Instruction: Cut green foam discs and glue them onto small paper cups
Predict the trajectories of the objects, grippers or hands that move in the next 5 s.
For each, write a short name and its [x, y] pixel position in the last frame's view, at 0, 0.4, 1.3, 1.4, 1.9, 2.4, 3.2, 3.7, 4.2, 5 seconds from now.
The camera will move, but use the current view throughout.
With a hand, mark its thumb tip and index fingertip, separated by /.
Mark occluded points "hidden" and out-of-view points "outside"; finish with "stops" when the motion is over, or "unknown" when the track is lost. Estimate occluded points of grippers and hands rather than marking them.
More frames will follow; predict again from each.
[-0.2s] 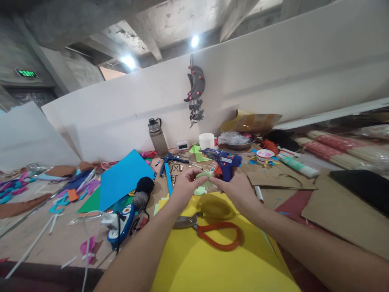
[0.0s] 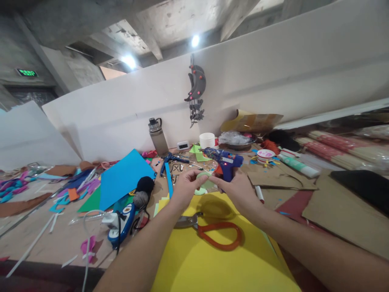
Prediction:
blue hot glue gun: [225, 161] [225, 161] [223, 160] [223, 160] [225, 160] [225, 159] [225, 160] [224, 160] [214, 168] [214, 169]
light green foam disc: [204, 175] [205, 174] [206, 178] [207, 178] [209, 174] [210, 174] [210, 175] [210, 175] [186, 164] [186, 164]
left hand: [208, 175]/[207, 177] [208, 176]/[207, 177] [206, 175]/[203, 171] [207, 175]/[205, 172] [212, 182]/[209, 171] [212, 181]/[212, 174] [215, 181]/[211, 171] [211, 180]/[210, 170] [188, 167]/[186, 161] [186, 163]/[185, 161]
right hand: [209, 175]/[217, 172] [209, 175]/[215, 174] [207, 177]/[212, 173] [207, 177]/[213, 174] [209, 174]/[215, 171] [210, 174]/[215, 171] [212, 174]/[216, 172] [213, 170]/[217, 169] [211, 179]/[208, 176] [211, 179]/[207, 173]

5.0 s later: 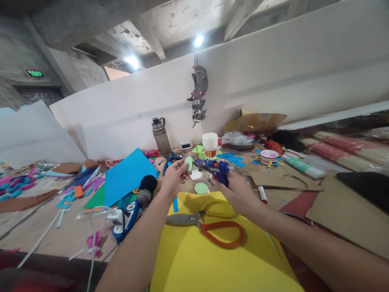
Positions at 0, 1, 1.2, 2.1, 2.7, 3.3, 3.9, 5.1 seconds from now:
blue hot glue gun: [216, 168] [216, 168] [215, 171] [217, 168] [217, 170] [238, 156] [229, 161] [228, 159]
light green foam disc: [188, 163] [186, 163] [184, 162] [187, 164] [185, 163] [191, 165] [207, 174] [212, 173]
left hand: [189, 162]/[187, 160] [189, 162]/[185, 160] [186, 160]/[182, 160] [189, 163]/[185, 161] [186, 161]/[183, 159] [193, 165]/[189, 163] [211, 174]/[207, 175] [215, 179]/[209, 172]
right hand: [214, 178]/[210, 172] [214, 177]/[208, 172] [212, 180]/[210, 177] [214, 177]/[210, 172] [213, 179]/[209, 175] [222, 162]/[223, 166] [211, 174]/[218, 173] [212, 173]/[218, 169]

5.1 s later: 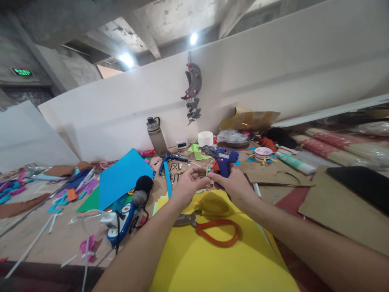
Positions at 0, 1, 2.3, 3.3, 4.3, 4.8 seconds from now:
left hand: [210, 179]/[205, 171] [209, 177]/[206, 173] [204, 173]/[198, 168] [212, 179]/[210, 178] [212, 178]/[211, 186] [214, 184]/[208, 180]

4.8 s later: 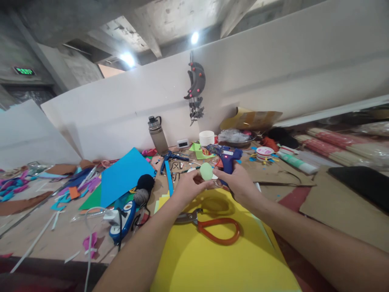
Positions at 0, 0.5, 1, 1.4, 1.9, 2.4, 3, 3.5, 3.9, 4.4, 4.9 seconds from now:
left hand: [215, 182]/[209, 179] [212, 182]/[207, 163] [214, 178]/[211, 168] [216, 181]/[211, 170] [215, 182]/[212, 167] [214, 179]/[214, 173] [207, 171]/[211, 177] [207, 170]/[213, 175] [210, 174]/[208, 172] [213, 180]/[211, 171] [214, 183]/[209, 168]

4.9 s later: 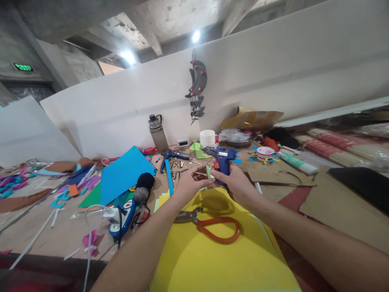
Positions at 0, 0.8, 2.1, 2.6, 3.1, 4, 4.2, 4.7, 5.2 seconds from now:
blue hot glue gun: [222, 157] [229, 156] hidden [223, 158] [223, 157] [224, 156] [224, 156] [222, 158] [217, 163]
light green foam disc: [208, 172] [208, 171] [207, 170] [208, 172] [210, 172] [209, 172] [209, 171] [192, 161] [186, 160]
left hand: [214, 182]/[210, 167] [205, 169]/[204, 172] [213, 179]/[207, 161] [216, 184]/[210, 166] [217, 182]/[212, 164] [215, 181]/[210, 163] [213, 179]/[210, 163] [196, 166]/[195, 157] [188, 162]/[188, 155]

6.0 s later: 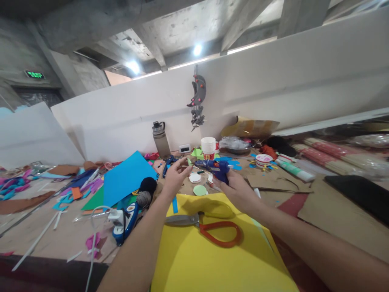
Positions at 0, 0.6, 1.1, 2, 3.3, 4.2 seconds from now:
blue hot glue gun: [218, 167] [219, 168] [218, 168] [217, 170] [227, 163] [226, 164]
light green foam disc: [189, 161] [189, 161] [189, 161] [189, 161] [211, 183] [209, 177]
left hand: [192, 166]/[190, 157] [192, 165]/[189, 157] [192, 167]/[190, 157] [192, 167]/[189, 157] [208, 178]/[213, 180] [210, 176]/[207, 177]
right hand: [212, 176]/[208, 170] [214, 176]/[210, 170] [213, 176]/[207, 169] [213, 178]/[208, 173] [213, 173]/[216, 172] [210, 175]/[216, 176]

